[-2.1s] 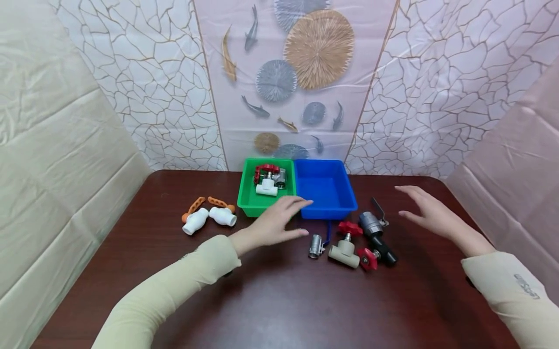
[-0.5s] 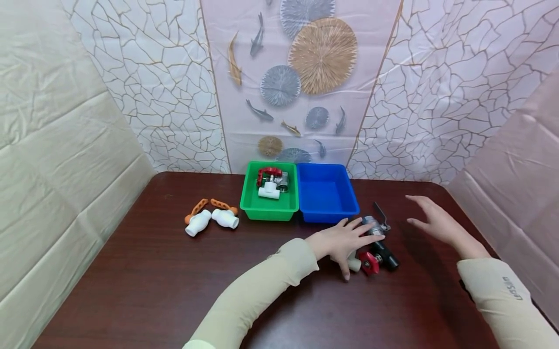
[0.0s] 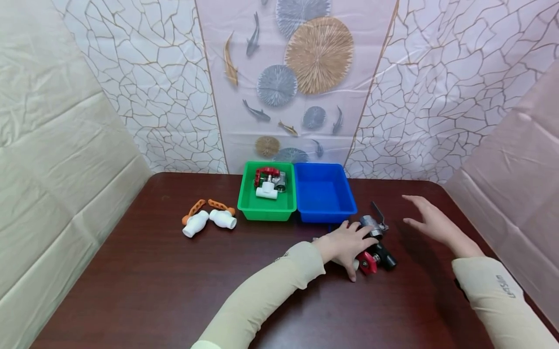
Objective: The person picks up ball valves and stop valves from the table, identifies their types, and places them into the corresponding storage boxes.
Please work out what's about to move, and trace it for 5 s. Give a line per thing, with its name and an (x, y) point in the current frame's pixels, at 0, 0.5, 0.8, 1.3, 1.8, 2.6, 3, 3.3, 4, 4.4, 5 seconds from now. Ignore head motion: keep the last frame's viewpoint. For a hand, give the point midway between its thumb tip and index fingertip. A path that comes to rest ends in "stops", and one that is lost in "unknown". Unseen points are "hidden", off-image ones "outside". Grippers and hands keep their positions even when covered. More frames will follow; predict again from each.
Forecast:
beige stop valve with red handwheel: (352, 261) (352, 261) (347, 256) (347, 257) (345, 255) (327, 246) (322, 243) (314, 237) (291, 222) (281, 216) (265, 204)
left hand: (373, 259) (367, 260) (361, 261) (360, 262) (354, 258) (339, 251) (333, 249) (324, 242) (303, 226) (297, 216) (280, 197)
right hand: (407, 207) (405, 206) (402, 204) (400, 203) (396, 202) (372, 197) (357, 196) (343, 195) (320, 189) (307, 190) (295, 191)

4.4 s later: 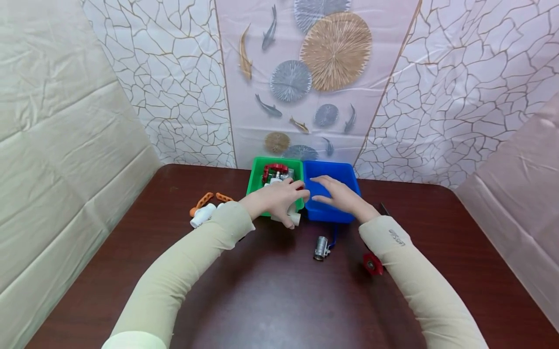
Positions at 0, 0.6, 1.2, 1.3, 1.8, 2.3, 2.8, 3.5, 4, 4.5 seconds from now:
beige stop valve with red handwheel: (291, 213) (275, 200) (273, 193) (273, 193) (270, 193) (271, 195) (272, 196) (266, 194) stops
left hand: (306, 214) (289, 194) (286, 184) (286, 183) (282, 187) (282, 188) (282, 188) (282, 189) (283, 188) (277, 188)
right hand: (317, 188) (304, 189) stops

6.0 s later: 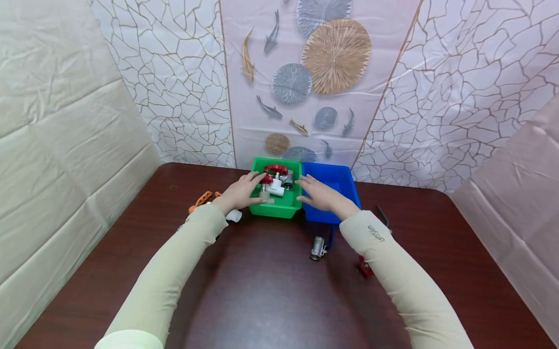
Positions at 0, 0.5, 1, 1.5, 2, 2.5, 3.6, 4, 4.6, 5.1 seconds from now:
black stop valve with red handwheel: (366, 266) (366, 266) (366, 266) (366, 266) (366, 266) (366, 266) (379, 256) (379, 257) (375, 256) (368, 256)
left hand: (272, 187) (269, 188) (265, 190) (265, 195) (262, 190) (254, 180) (253, 190) stops
right hand: (301, 190) (302, 194) (316, 201) (336, 206) (353, 219) (372, 240) (381, 263) (377, 262) (375, 261) (369, 261)

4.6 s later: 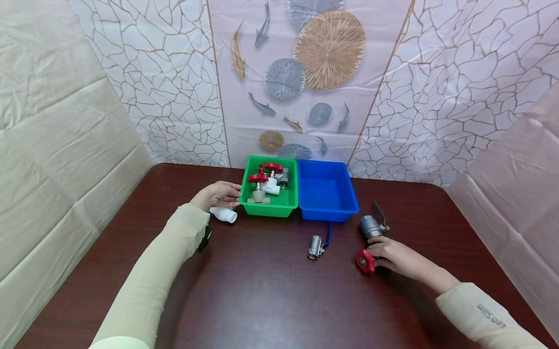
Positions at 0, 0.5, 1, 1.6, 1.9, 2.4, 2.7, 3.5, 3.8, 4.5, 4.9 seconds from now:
black stop valve with red handwheel: (373, 259) (367, 258) (360, 249) (348, 235) (340, 231) (317, 210) (306, 201) (275, 189) (271, 190) (270, 196) (273, 197)
right hand: (372, 259) (367, 260) (362, 248) (348, 232) (340, 230) (320, 206) (308, 197) (276, 187) (271, 189) (270, 194) (272, 194)

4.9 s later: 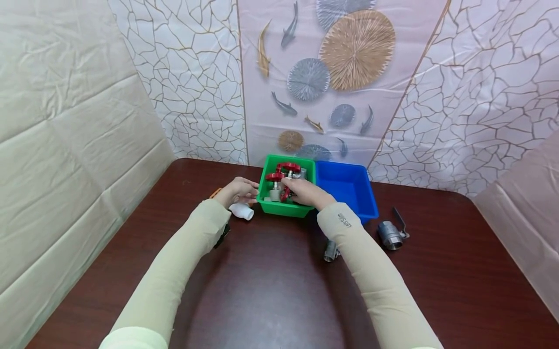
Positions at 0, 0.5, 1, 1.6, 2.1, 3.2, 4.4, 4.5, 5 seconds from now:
right hand: (290, 194) (293, 193) (293, 195) (292, 195) (295, 193) (305, 193) (339, 195) (343, 194) (366, 193)

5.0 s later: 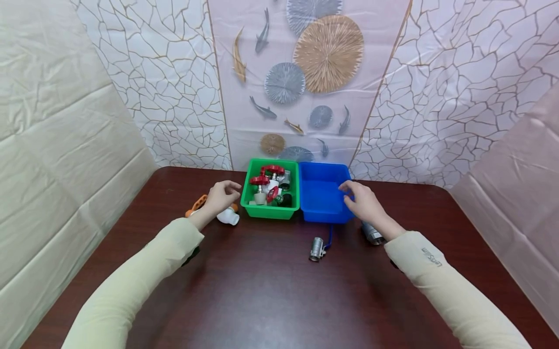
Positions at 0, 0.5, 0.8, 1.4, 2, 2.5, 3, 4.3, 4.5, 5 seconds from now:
white ball valve with orange lever: (228, 214) (228, 214) (228, 214) (228, 213) (227, 215) (228, 215) (228, 214) (223, 198) (222, 192) (237, 182)
left hand: (246, 191) (240, 196) (244, 198) (245, 211) (243, 216) (245, 220) (244, 220) (240, 207) (239, 201) (254, 193)
right hand: (346, 191) (364, 194) (367, 197) (369, 204) (361, 202) stops

